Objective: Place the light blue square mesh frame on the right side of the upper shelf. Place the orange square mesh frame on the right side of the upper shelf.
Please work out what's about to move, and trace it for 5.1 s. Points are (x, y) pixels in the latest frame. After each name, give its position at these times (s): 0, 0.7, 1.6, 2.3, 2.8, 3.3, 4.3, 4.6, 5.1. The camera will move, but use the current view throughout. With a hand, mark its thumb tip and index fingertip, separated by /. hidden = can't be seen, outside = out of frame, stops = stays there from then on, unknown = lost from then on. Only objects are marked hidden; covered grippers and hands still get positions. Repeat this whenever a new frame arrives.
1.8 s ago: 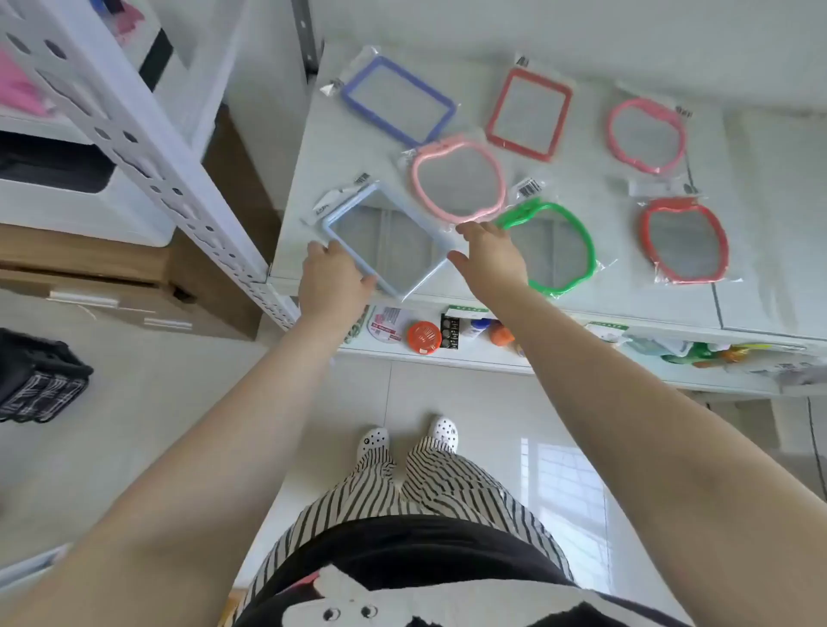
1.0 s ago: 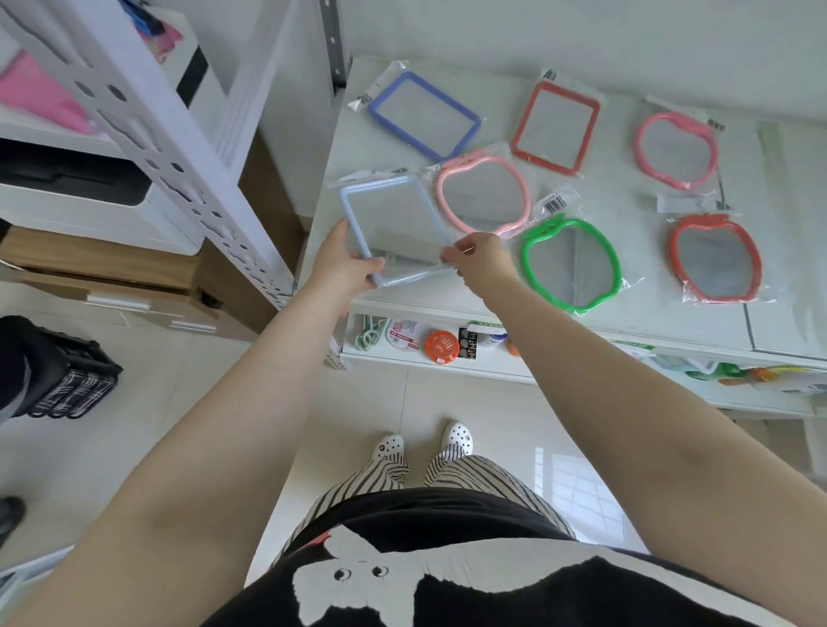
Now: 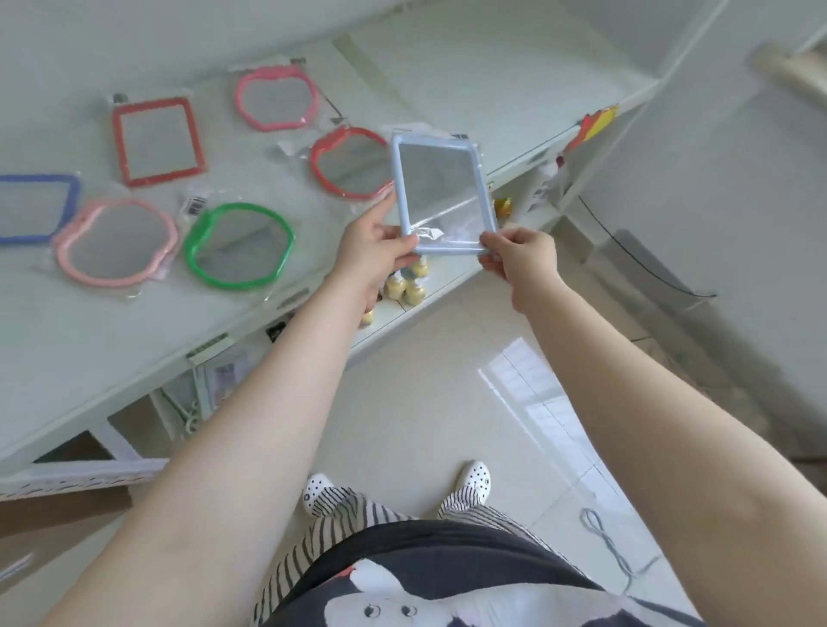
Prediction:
light blue rectangular frame: (442, 194) (642, 143) (642, 38) (577, 5) outside (533, 15) stops
left hand: (416, 242)/(393, 197) (626, 168)/(609, 142) (646, 52)/(619, 43) (590, 18)/(569, 14) (550, 16)/(536, 7) (549, 33)/(535, 25) (556, 84)/(534, 68) (529, 164)/(505, 146) (454, 265)/(427, 245)
right hand: (483, 241)/(487, 247) (681, 176)/(696, 177) (688, 49)/(697, 48) (627, 3)/outside outside (569, 20)/(566, 16) (578, 62)/(558, 48) (549, 141)/(528, 130) (481, 233)/(456, 227)

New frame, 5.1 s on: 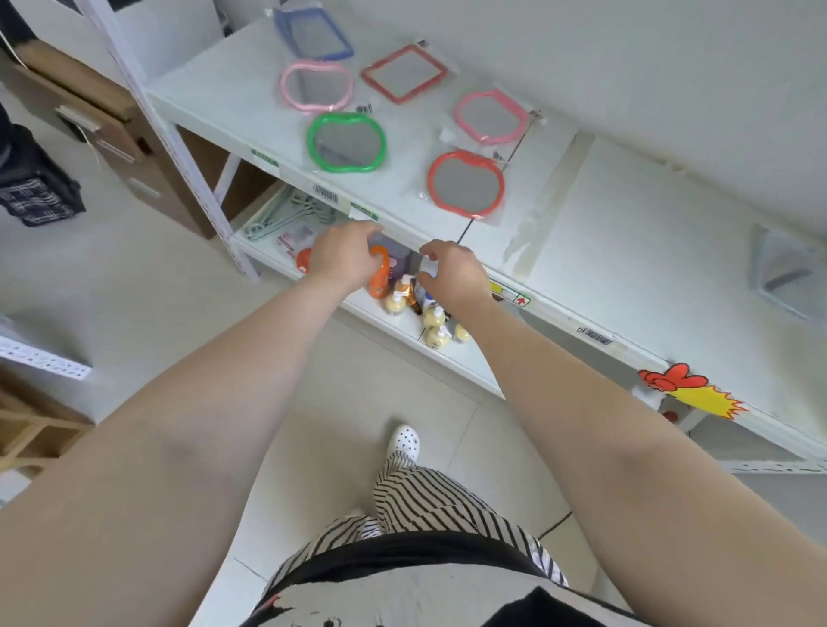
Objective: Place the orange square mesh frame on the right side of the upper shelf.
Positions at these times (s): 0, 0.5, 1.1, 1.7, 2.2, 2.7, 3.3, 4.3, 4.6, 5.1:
orange rectangular frame: (404, 72) (404, 72) (404, 72) (404, 72) (404, 72) (403, 73) (373, 25) (374, 252) (446, 355) (584, 364)
left hand: (373, 253)/(384, 230) (328, 155)/(326, 131) (259, 81)/(264, 68) (252, 34)/(258, 28) (344, 51)/(342, 53) (367, 62)/(367, 61) (335, 22)/(342, 18) (313, 256)/(348, 231) (382, 358)/(415, 323) (521, 365)/(545, 330)
right hand: (426, 273)/(425, 255) (380, 170)/(383, 152) (328, 111)/(340, 95) (328, 61)/(345, 51) (390, 83)/(412, 92) (398, 89)/(402, 103) (382, 47)/(377, 35) (358, 304)/(366, 305) (435, 419)/(445, 421) (583, 428)/(595, 435)

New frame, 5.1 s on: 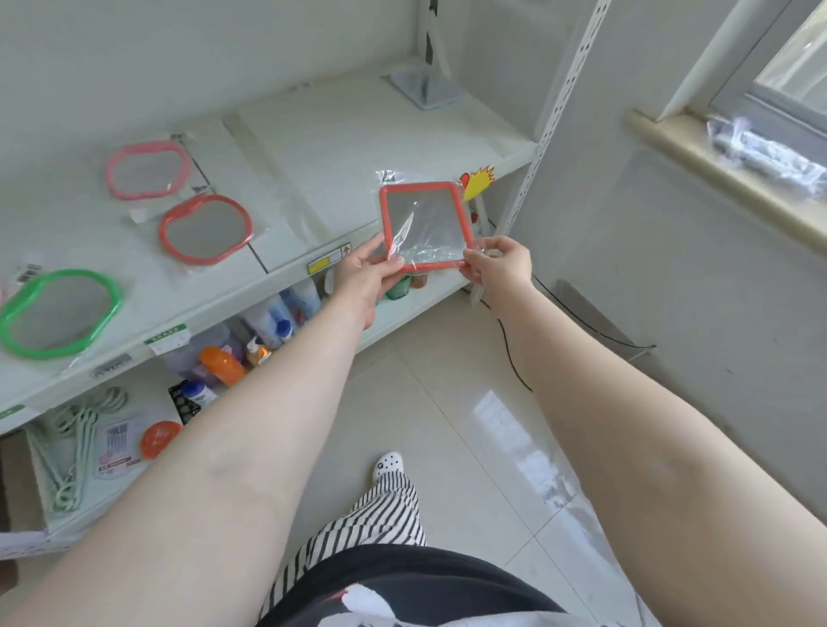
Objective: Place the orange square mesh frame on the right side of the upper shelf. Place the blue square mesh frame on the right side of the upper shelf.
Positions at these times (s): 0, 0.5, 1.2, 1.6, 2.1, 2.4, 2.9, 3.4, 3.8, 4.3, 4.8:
orange rectangular frame: (425, 226) (445, 157) (415, 116) (391, 95) (375, 110) (377, 115) (376, 115) (377, 113) (375, 106) stops
left hand: (405, 266)/(387, 236) (429, 179)/(414, 159) (423, 125)/(400, 117) (397, 101)/(378, 95) (378, 110)/(367, 105) (384, 117)/(363, 116) (406, 114)/(363, 99) (405, 111)/(365, 91) (403, 116)/(389, 106) (360, 187)/(349, 174) (265, 327)/(255, 308)
right hand: (467, 253)/(475, 249) (481, 170)/(487, 166) (458, 109)/(460, 105) (430, 80)/(430, 78) (409, 98)/(411, 97) (423, 101)/(424, 96) (426, 102)/(432, 102) (428, 93)/(429, 82) (427, 107)/(419, 100) (391, 167)/(376, 162) (313, 289)/(295, 283)

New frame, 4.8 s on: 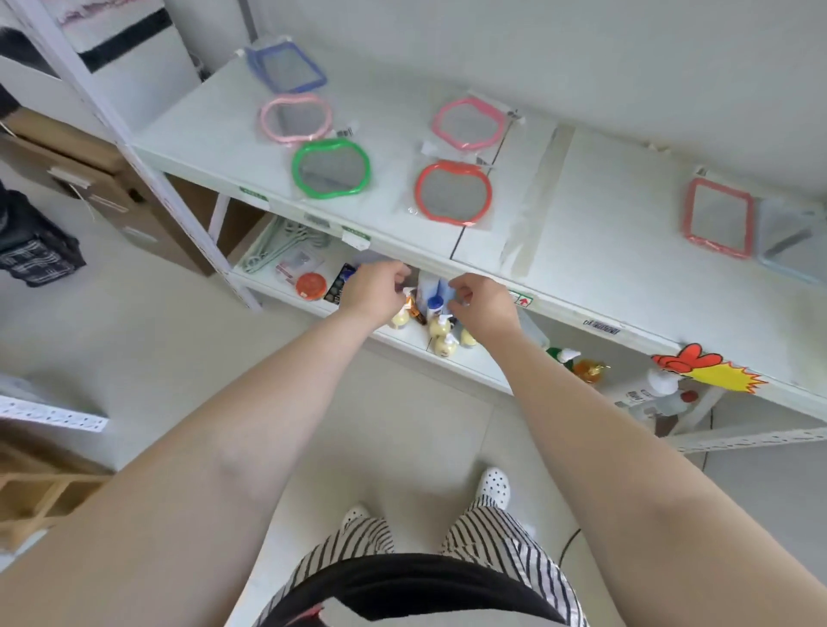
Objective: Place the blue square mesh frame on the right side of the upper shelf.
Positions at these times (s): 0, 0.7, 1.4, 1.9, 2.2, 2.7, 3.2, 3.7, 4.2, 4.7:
blue rectangular frame: (286, 69) (286, 69) (286, 69) (286, 69) (286, 69) (287, 70) (272, 49) (264, 44) (237, 103) (288, 195)
left hand: (398, 292)/(409, 274) (291, 199)/(295, 176) (205, 123)/(216, 106) (216, 92)/(220, 82) (237, 73)/(234, 74) (270, 83)/(265, 85) (247, 54)/(240, 53) (221, 47)/(227, 37) (185, 107)/(205, 88) (239, 202)/(267, 174)
right hand: (456, 303)/(452, 286) (337, 198)/(333, 184) (273, 135)/(279, 122) (279, 92)/(287, 83) (293, 75)/(300, 66) (314, 80)/(317, 82) (288, 47)/(291, 57) (275, 52)/(288, 49) (233, 128)/(254, 123) (273, 241)/(293, 233)

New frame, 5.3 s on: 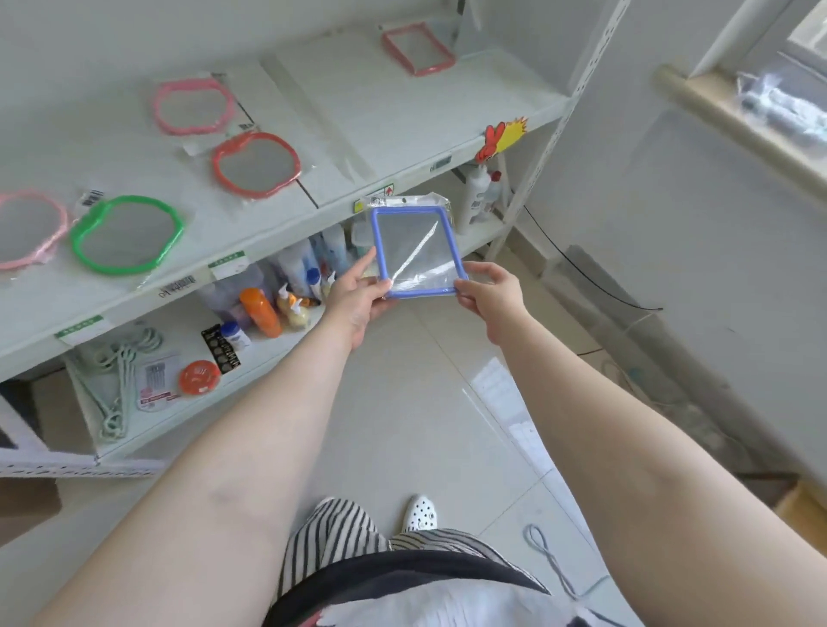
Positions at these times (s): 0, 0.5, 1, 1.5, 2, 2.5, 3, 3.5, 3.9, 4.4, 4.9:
blue rectangular frame: (417, 251) (467, 181) (479, 117) (455, 83) (398, 64) (379, 61) (374, 72) (373, 64) stops
left hand: (390, 286)/(375, 252) (440, 205)/(431, 178) (458, 134)/(447, 112) (449, 103)/(428, 88) (391, 85)/(375, 72) (388, 72)/(374, 66) (394, 86)/(365, 71) (390, 80)/(372, 77) (395, 65)/(369, 51) (386, 102)/(378, 93) (352, 155)/(343, 143)
right hand: (455, 283)/(462, 268) (498, 213)/(504, 201) (508, 139)/(512, 133) (495, 86)/(492, 80) (437, 66)/(432, 59) (414, 60)/(409, 56) (417, 53)/(414, 46) (417, 60)/(418, 61) (417, 51)/(414, 43) (415, 93)/(403, 90) (384, 137)/(372, 134)

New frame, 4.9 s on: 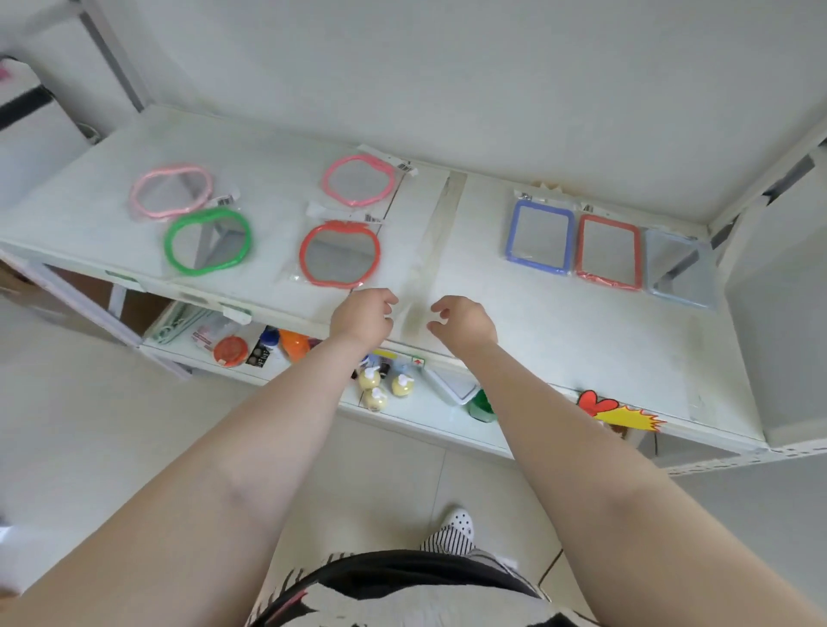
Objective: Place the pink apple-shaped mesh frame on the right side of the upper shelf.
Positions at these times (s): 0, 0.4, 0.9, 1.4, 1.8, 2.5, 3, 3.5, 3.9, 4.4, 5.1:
light pink apple-shaped frame: (171, 191) (171, 191) (171, 191) (171, 191) (171, 191) (172, 190) (173, 162) (129, 172) (97, 272) (177, 482) (400, 557)
left hand: (382, 314)/(393, 296) (227, 361)/(246, 347) (128, 321)/(151, 301) (66, 239)/(81, 223) (48, 209)/(69, 198) (107, 191)/(115, 200) (122, 166)/(126, 155) (61, 174)/(85, 153) (51, 238)/(70, 224) (123, 440)/(182, 400) (353, 503)/(403, 461)
right hand: (433, 321)/(432, 307) (290, 374)/(293, 356) (208, 320)/(213, 305) (147, 225)/(156, 217) (118, 200)/(132, 191) (183, 183)/(206, 189) (174, 170)/(188, 178) (112, 184)/(134, 186) (49, 299)/(74, 301) (104, 561)/(145, 563) outside

